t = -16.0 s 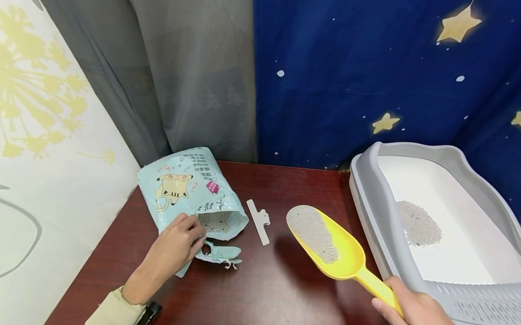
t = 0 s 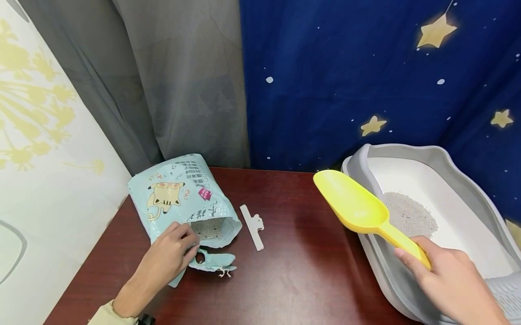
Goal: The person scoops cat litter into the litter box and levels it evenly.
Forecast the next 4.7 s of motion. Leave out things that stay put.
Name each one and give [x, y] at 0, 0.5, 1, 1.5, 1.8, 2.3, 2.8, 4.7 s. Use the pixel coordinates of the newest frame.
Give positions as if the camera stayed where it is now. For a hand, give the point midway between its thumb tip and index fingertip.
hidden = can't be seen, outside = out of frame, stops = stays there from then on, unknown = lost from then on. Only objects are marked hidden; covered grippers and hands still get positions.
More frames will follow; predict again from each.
yellow plastic litter scoop: [365, 213] [334, 223] [318, 229] [313, 233] [313, 233] [315, 233] [317, 236] [319, 238]
right hand: [396, 249] [362, 260] [341, 266] [333, 268] [334, 268] [335, 271] [337, 279] [339, 285]

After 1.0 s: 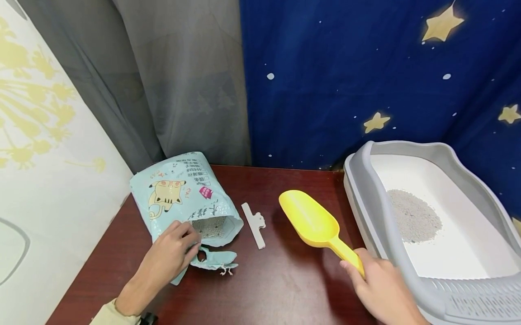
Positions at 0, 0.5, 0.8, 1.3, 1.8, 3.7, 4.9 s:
right hand: [343, 265] [335, 267] [335, 267] [337, 270] [339, 278] [341, 284] [334, 271]

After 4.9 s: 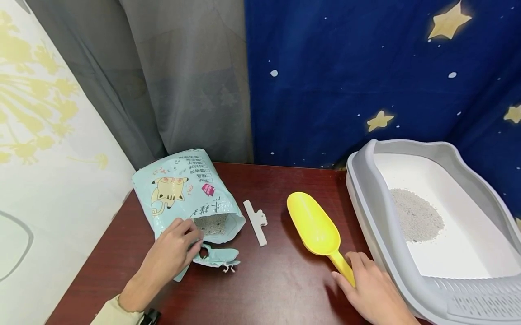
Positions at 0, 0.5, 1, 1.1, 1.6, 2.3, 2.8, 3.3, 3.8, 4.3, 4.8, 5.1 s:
left hand: [196, 241] [196, 241] [196, 241] [195, 241] [195, 242] [195, 243] [190, 243] [193, 237] [192, 235] [183, 235] stops
right hand: [336, 270] [315, 245] [257, 238] [248, 236] [228, 209] [233, 195] [233, 187] [232, 187] [232, 198] [230, 202] [227, 218] [229, 214]

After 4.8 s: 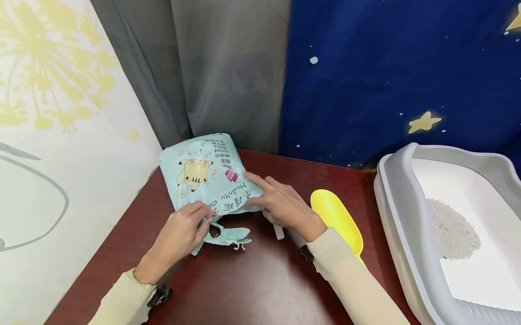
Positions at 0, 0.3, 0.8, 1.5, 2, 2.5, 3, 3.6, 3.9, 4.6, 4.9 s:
left hand: [205, 220] [205, 223] [201, 224] [204, 218] [196, 218] [193, 219] [189, 212] [199, 209] stops
right hand: [249, 208] [251, 205] [248, 205] [246, 199] [250, 202] [252, 197] [248, 189] [246, 188] [245, 191] [241, 204] [250, 199]

